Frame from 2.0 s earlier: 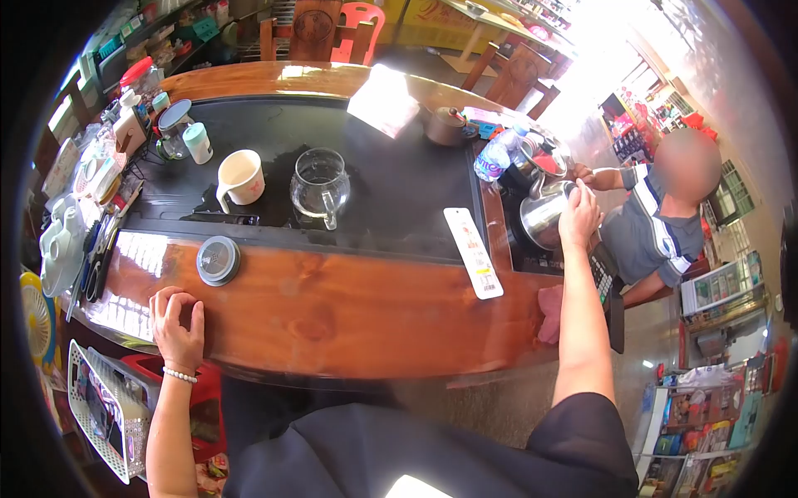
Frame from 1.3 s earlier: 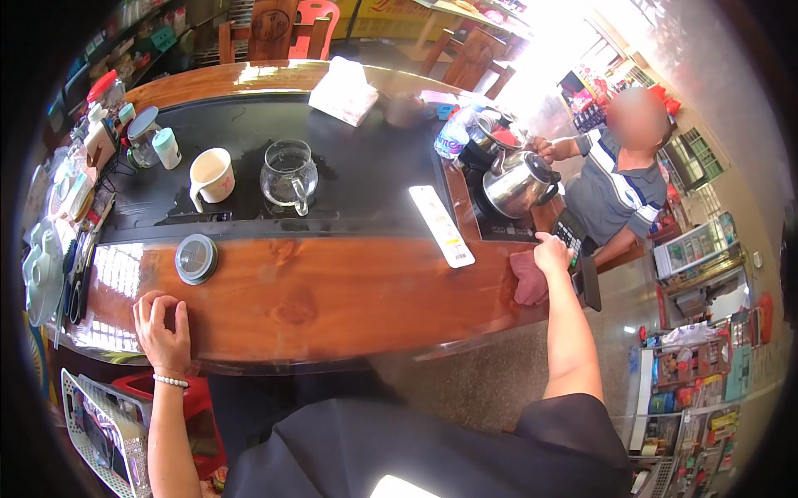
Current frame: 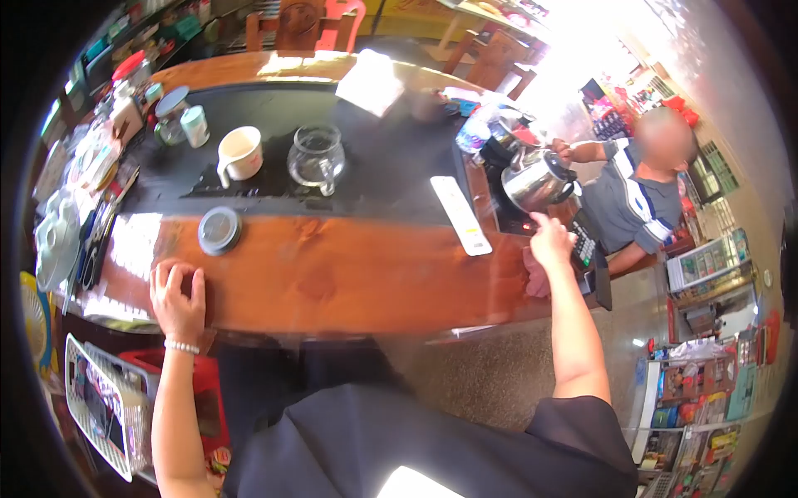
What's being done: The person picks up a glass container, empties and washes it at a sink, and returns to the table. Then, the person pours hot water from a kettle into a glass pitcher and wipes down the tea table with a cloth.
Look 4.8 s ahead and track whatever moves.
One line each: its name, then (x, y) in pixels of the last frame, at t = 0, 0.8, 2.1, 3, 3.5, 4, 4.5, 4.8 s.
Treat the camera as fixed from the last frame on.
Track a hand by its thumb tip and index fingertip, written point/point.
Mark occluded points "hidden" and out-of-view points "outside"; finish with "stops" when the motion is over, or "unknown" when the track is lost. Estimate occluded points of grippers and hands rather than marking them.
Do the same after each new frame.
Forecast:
clear glass pitcher: (315, 157) (315, 157) (315, 157) (315, 157) (328, 159) (332, 148) (327, 146) (298, 125)
round gray lid: (219, 230) (219, 230) (219, 230) (216, 231) (158, 259) (157, 255) (152, 262) (152, 262)
left hand: (196, 271)/(189, 271) (194, 276)/(186, 279) (190, 283)/(181, 282) (222, 245)/(199, 218) (163, 270)/(143, 250) (175, 267)/(152, 241) (200, 275)/(183, 251) (200, 274)/(183, 254)
right hand: (540, 233)/(534, 217) (505, 273)/(513, 259) (460, 252)/(472, 240) (338, 195)/(349, 179) (346, 158)/(343, 177) (355, 130)/(363, 148) (359, 139)/(368, 161) (304, 111)/(314, 129)

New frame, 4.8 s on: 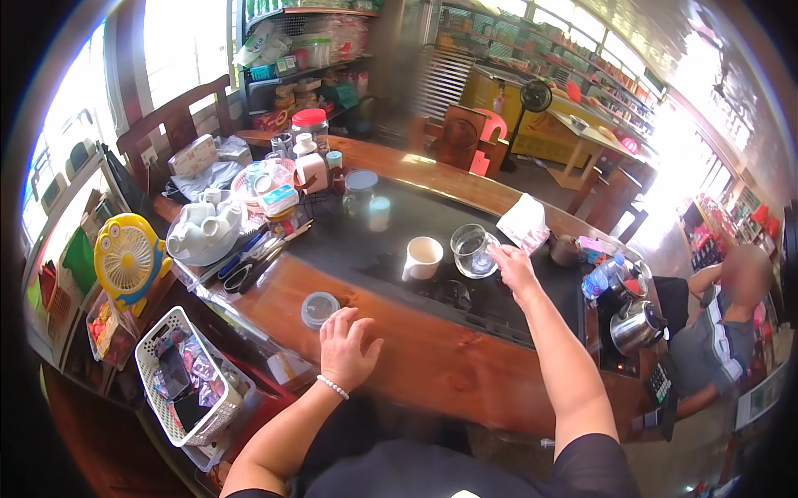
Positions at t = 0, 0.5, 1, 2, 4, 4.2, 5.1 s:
clear glass pitcher: (474, 251) (451, 224) (437, 221) (495, 278) stops
right hand: (489, 248)/(492, 263) (453, 233)/(462, 236) (440, 248)/(450, 246) (514, 287)/(511, 291) (617, 382)/(625, 356) (618, 379)/(628, 362) (609, 415)/(614, 404)

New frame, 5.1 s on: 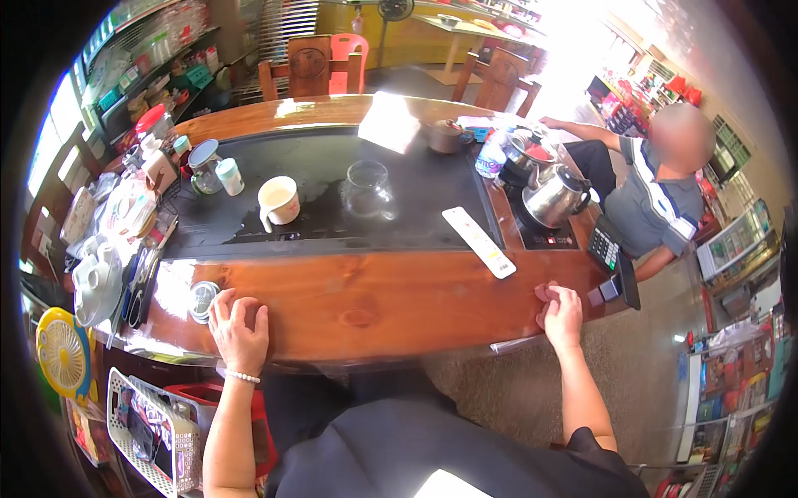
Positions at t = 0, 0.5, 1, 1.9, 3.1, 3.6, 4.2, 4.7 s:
white mug: (279, 202) (279, 202) (279, 202) (279, 202) (281, 200) (210, 209) (184, 224) (157, 224)
round gray lid: (204, 301) (204, 301) (208, 296) (138, 314) (169, 306) stops
dark red cloth: (546, 305) (400, 264) (273, 315) (163, 281) (355, 278) (291, 193) (282, 154) (216, 210)
left hand: (261, 310)/(252, 305) (255, 309)/(246, 306) (218, 303)/(194, 285) (137, 316)/(121, 299) (273, 205)/(274, 215) (202, 220)/(208, 231) (174, 243)/(179, 248) (140, 243)/(145, 246)
right hand: (556, 298)/(557, 285) (398, 283)/(394, 258) (286, 334)/(265, 312) (169, 298)/(159, 285) (351, 302)/(342, 280) (283, 206)/(297, 182) (274, 166)/(280, 149) (221, 218)/(215, 218)

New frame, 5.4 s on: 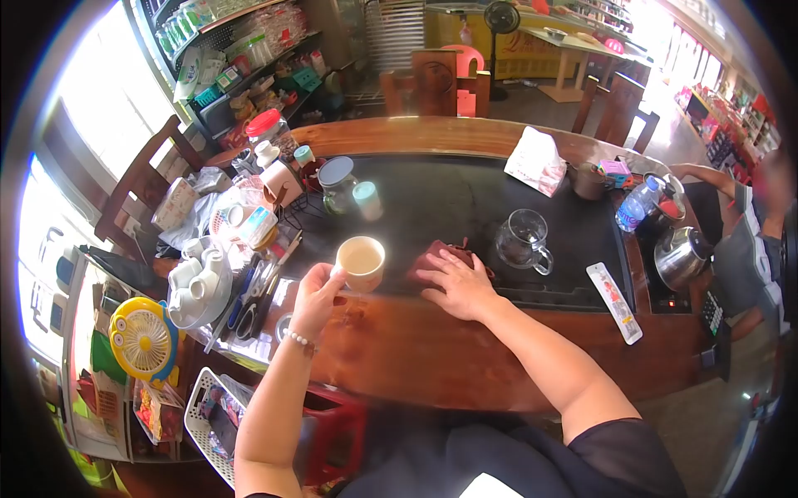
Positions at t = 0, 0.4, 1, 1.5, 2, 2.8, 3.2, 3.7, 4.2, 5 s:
clear glass pitcher: (522, 240) (522, 240) (522, 240) (522, 240) (522, 240) (538, 219) (538, 172) (559, 191) (581, 205) (578, 199)
white mug: (360, 264) (392, 264) (423, 269) (437, 267) (461, 241) (426, 229) (423, 188) (407, 239) (380, 322) (379, 327)
dark red cloth: (444, 265) (493, 288) (550, 293) (554, 294) (562, 308) stops
left hand: (342, 269)/(342, 275) (376, 263)/(371, 269) (413, 271)/(397, 270) (430, 271)/(417, 265) (464, 266)/(462, 259) (423, 260)/(425, 261) (430, 238)/(433, 223) (412, 258)/(400, 256) (364, 338)/(363, 340) (355, 364)/(340, 346)
right hand: (426, 295)/(422, 274) (471, 300)/(472, 285) (533, 299)/(538, 290) (537, 298)/(540, 291) (549, 275)/(562, 266) (548, 236)/(548, 230) (543, 224)/(540, 222) (574, 197)/(579, 200) (599, 210)/(594, 217) (609, 304)/(621, 284)

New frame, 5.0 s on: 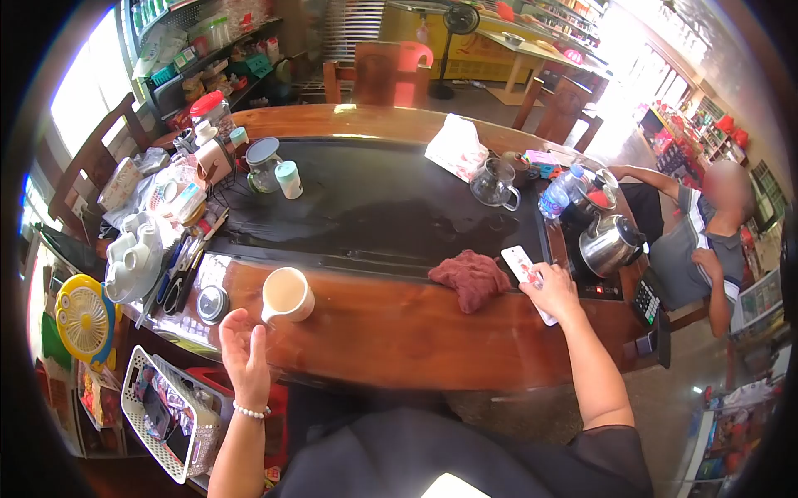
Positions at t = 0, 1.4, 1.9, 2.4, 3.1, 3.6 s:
dark red cloth: (469, 278) (479, 238) (482, 250) stops
long flat white packet: (530, 284) (554, 313) stops
left hand: (260, 329)/(247, 311) (371, 363)/(374, 360) (374, 361)/(376, 359) (489, 373)/(505, 351) (474, 380)/(491, 361) (486, 376)/(502, 355)
right hand: (526, 284)/(539, 266) (472, 250)/(483, 236) (648, 240)/(651, 244) (649, 232)/(640, 239) (650, 238)/(641, 230) (653, 233)/(642, 234)

